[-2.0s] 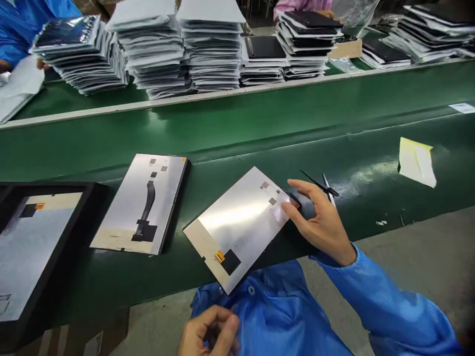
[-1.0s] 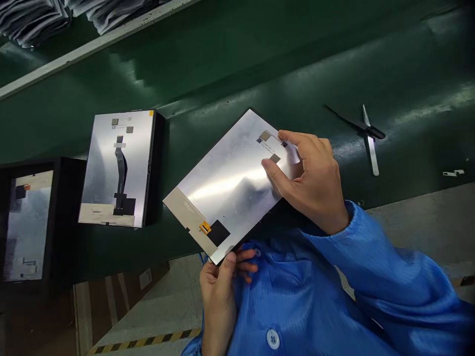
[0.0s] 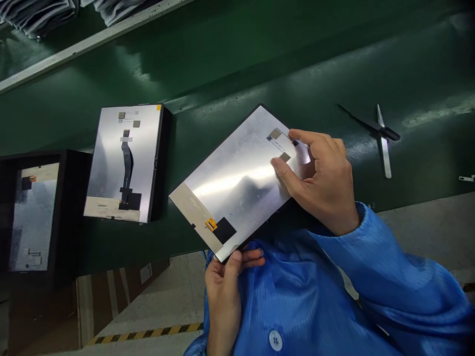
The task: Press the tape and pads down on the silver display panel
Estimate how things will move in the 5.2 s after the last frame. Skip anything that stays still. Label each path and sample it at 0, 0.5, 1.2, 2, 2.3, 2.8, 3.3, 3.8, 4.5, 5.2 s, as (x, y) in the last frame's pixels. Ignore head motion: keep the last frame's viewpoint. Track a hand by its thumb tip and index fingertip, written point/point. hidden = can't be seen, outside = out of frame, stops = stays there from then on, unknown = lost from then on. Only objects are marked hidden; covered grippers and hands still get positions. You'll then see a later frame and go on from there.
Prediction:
left hand: (237, 247)/(243, 245) (236, 245)/(244, 244) (226, 256)/(230, 244) (230, 251)/(233, 248) (235, 247)/(237, 245) (230, 250)/(231, 249) (228, 254)/(232, 251) (227, 255)/(231, 251) (232, 251)/(233, 242) (230, 252)/(233, 248)

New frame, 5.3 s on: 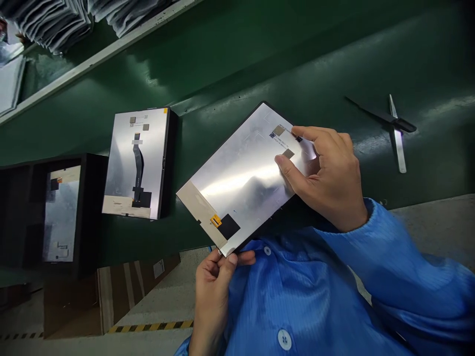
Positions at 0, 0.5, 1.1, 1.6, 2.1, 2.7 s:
left hand: (235, 250)/(239, 245) (236, 246)/(240, 246) (235, 249)/(239, 247) (243, 241)/(247, 240) (244, 237)/(250, 241) (245, 241)/(251, 243)

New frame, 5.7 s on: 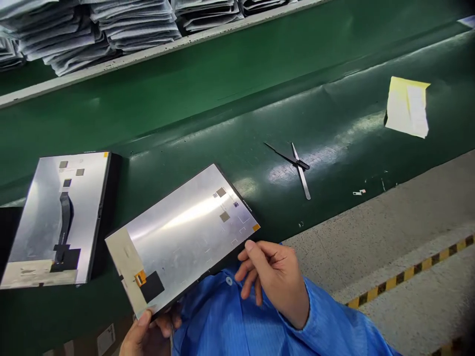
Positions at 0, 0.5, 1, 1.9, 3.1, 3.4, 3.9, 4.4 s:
silver display panel with orange connector: (182, 238) (182, 243) (182, 243) (179, 247) (206, 242) (201, 244) stops
right hand: (244, 244)/(239, 264) (230, 279)/(213, 272) (239, 273)/(225, 268) (228, 270)/(241, 212) (274, 253)/(287, 234) (269, 258)/(281, 242) (263, 263)/(264, 261) (261, 262)/(263, 260)

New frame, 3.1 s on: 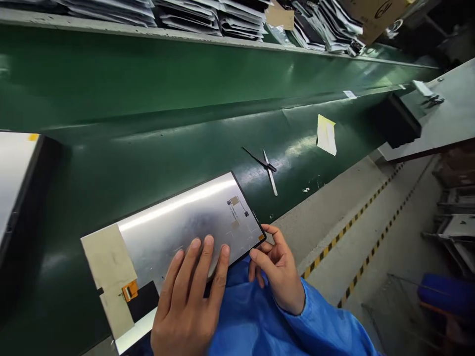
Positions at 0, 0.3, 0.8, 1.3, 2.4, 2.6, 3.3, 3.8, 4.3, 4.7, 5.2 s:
right hand: (249, 248)/(257, 230) (245, 254)/(252, 238) (240, 259)/(238, 258) (239, 259)/(237, 257) (240, 259)/(236, 257) (240, 259)/(237, 257) (239, 260)/(236, 256) (240, 262)/(236, 256) (238, 264)/(235, 255) (240, 262)/(235, 254) (238, 266)/(235, 255)

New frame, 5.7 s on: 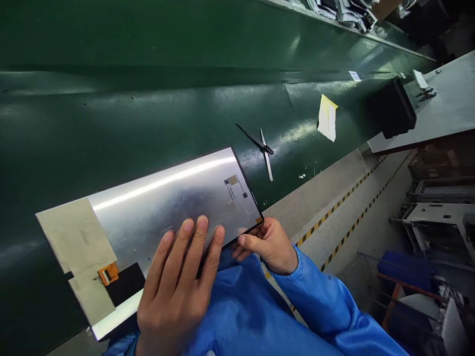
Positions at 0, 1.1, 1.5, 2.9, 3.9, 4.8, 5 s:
right hand: (234, 245)/(232, 238) (243, 242)/(262, 179) (239, 243)/(258, 179) (235, 250)/(243, 184) stops

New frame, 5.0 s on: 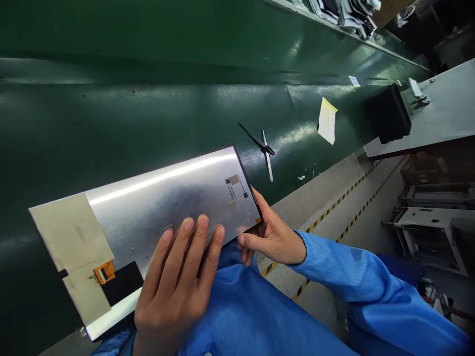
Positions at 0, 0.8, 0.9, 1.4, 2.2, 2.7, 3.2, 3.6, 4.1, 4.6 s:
silver display panel with orange connector: (158, 229) (158, 228) (157, 229) (160, 228) (162, 227) (164, 223) (167, 222) (166, 222) stops
left hand: (204, 253)/(223, 234) (206, 253)/(223, 234) (205, 253)/(222, 234) (206, 253)/(222, 233) (206, 252)/(223, 232) (181, 272)/(192, 250) (180, 273)/(190, 256) stops
right hand: (235, 243)/(243, 185) (235, 249)/(242, 186) (235, 248)/(242, 186) (235, 242)/(243, 185) (234, 246)/(242, 185) (235, 240)/(248, 182) (224, 240)/(263, 193) (223, 241)/(260, 194) (226, 239)/(256, 193) (225, 241)/(255, 193)

